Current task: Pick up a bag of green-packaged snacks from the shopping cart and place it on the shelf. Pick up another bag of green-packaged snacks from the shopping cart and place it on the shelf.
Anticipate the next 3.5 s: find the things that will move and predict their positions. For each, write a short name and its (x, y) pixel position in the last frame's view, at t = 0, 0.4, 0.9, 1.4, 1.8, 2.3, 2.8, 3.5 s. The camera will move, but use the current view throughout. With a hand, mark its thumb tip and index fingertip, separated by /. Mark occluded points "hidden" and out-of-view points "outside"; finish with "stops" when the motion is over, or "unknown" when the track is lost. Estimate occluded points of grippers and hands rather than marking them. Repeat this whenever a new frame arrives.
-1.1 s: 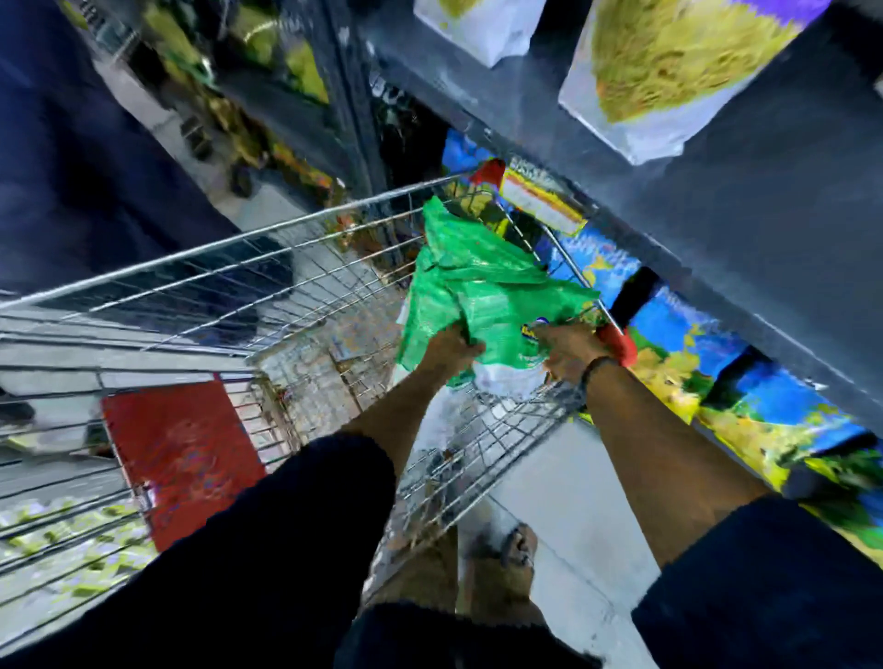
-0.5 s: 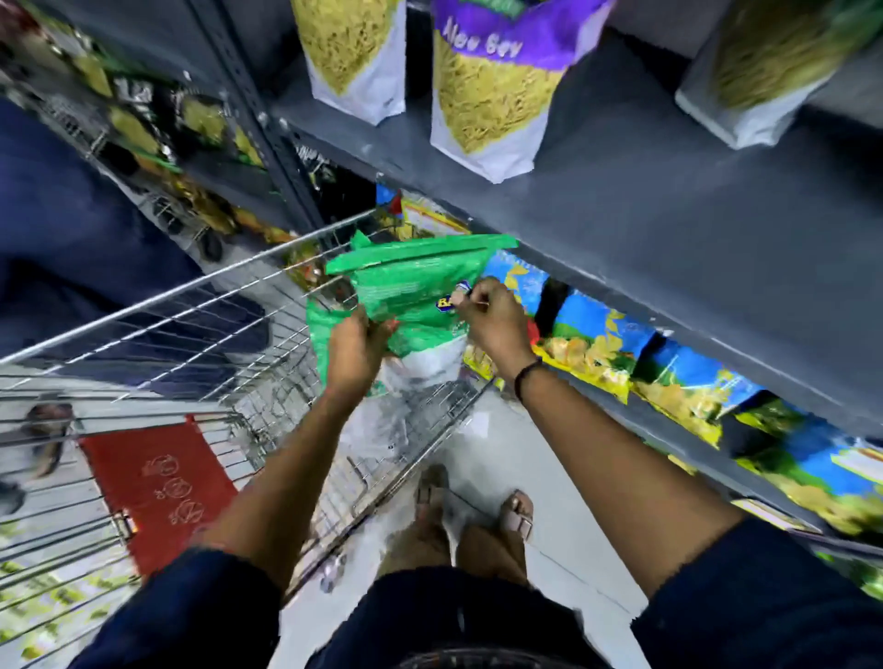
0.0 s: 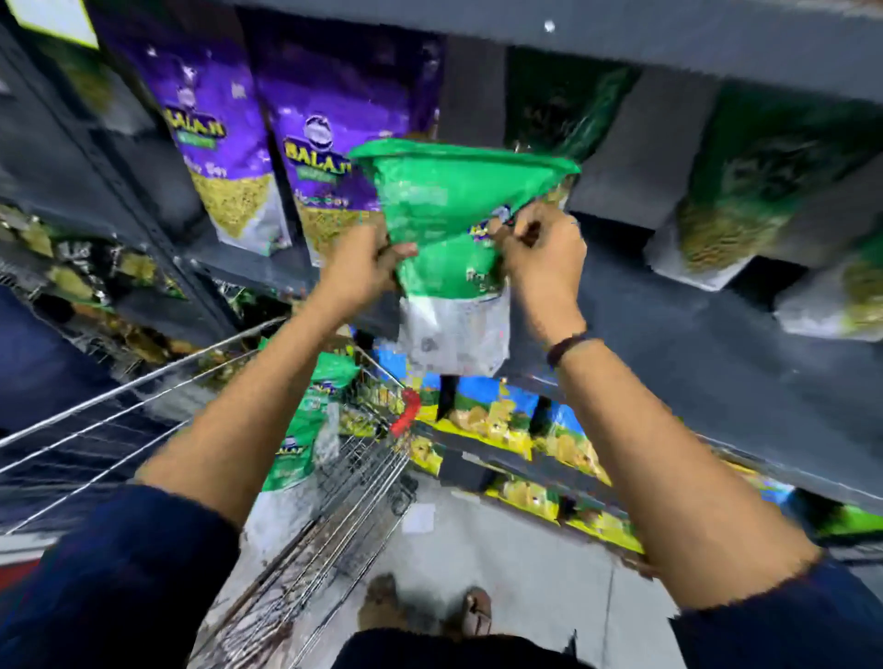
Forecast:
green Balaji snack bag: (455, 251) (516, 214) (513, 216) (528, 206) (514, 227) stops
green Balaji snack bag: (286, 472) (286, 472) (286, 472) (286, 472) (286, 472) (280, 464) (236, 419) (704, 267)
left hand: (421, 237)/(402, 235) (485, 195)/(474, 204) (463, 210)/(471, 224) (440, 241)/(445, 255) (236, 397)/(252, 411) (254, 496)/(253, 485) (235, 454)/(223, 437) (683, 309)/(630, 279)
right hand: (502, 218)/(524, 237) (549, 207)/(565, 216) (555, 261)/(552, 257) (560, 267)/(582, 265) (338, 393)/(339, 394) (289, 484)/(290, 485) (261, 422)/(280, 413) (714, 285)/(758, 309)

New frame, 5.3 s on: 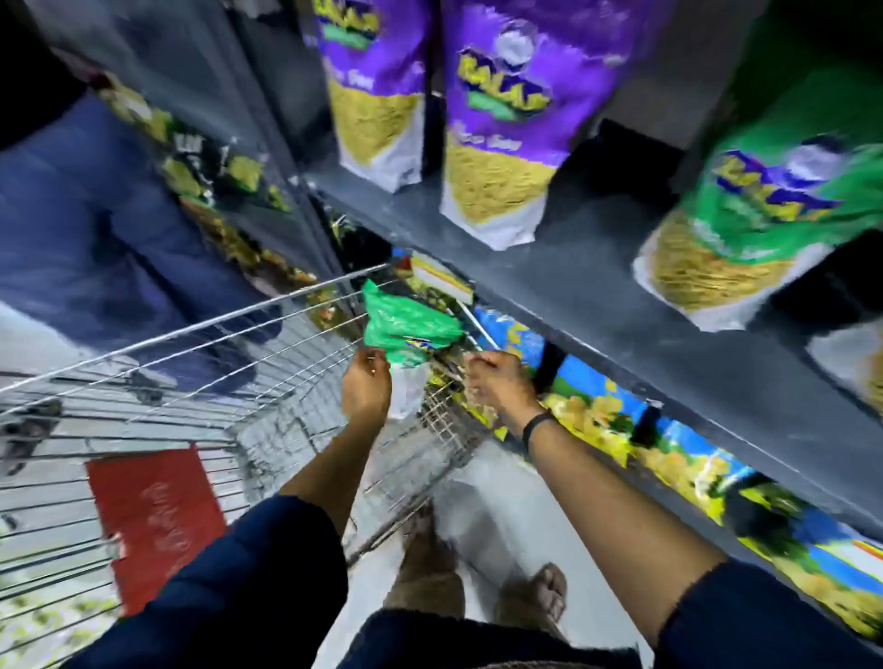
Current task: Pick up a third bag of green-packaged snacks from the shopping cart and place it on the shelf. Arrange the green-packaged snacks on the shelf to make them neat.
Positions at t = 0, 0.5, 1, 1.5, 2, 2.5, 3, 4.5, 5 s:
green Balaji snack bag: (855, 361) (855, 361) (855, 361) (855, 361) (855, 361) (855, 361) (855, 361) outside outside
green Balaji snack bag: (406, 345) (394, 345) (398, 349) (680, 448) outside outside outside outside outside
left hand: (377, 349)/(382, 359) (381, 342)/(369, 340) (369, 353)/(362, 340) (624, 437)/(599, 420) outside outside outside outside (750, 350)/(711, 326)
right hand: (465, 361)/(463, 368) (420, 341)/(418, 339) (428, 332)/(434, 331) (830, 458)/(805, 441) outside outside outside outside outside

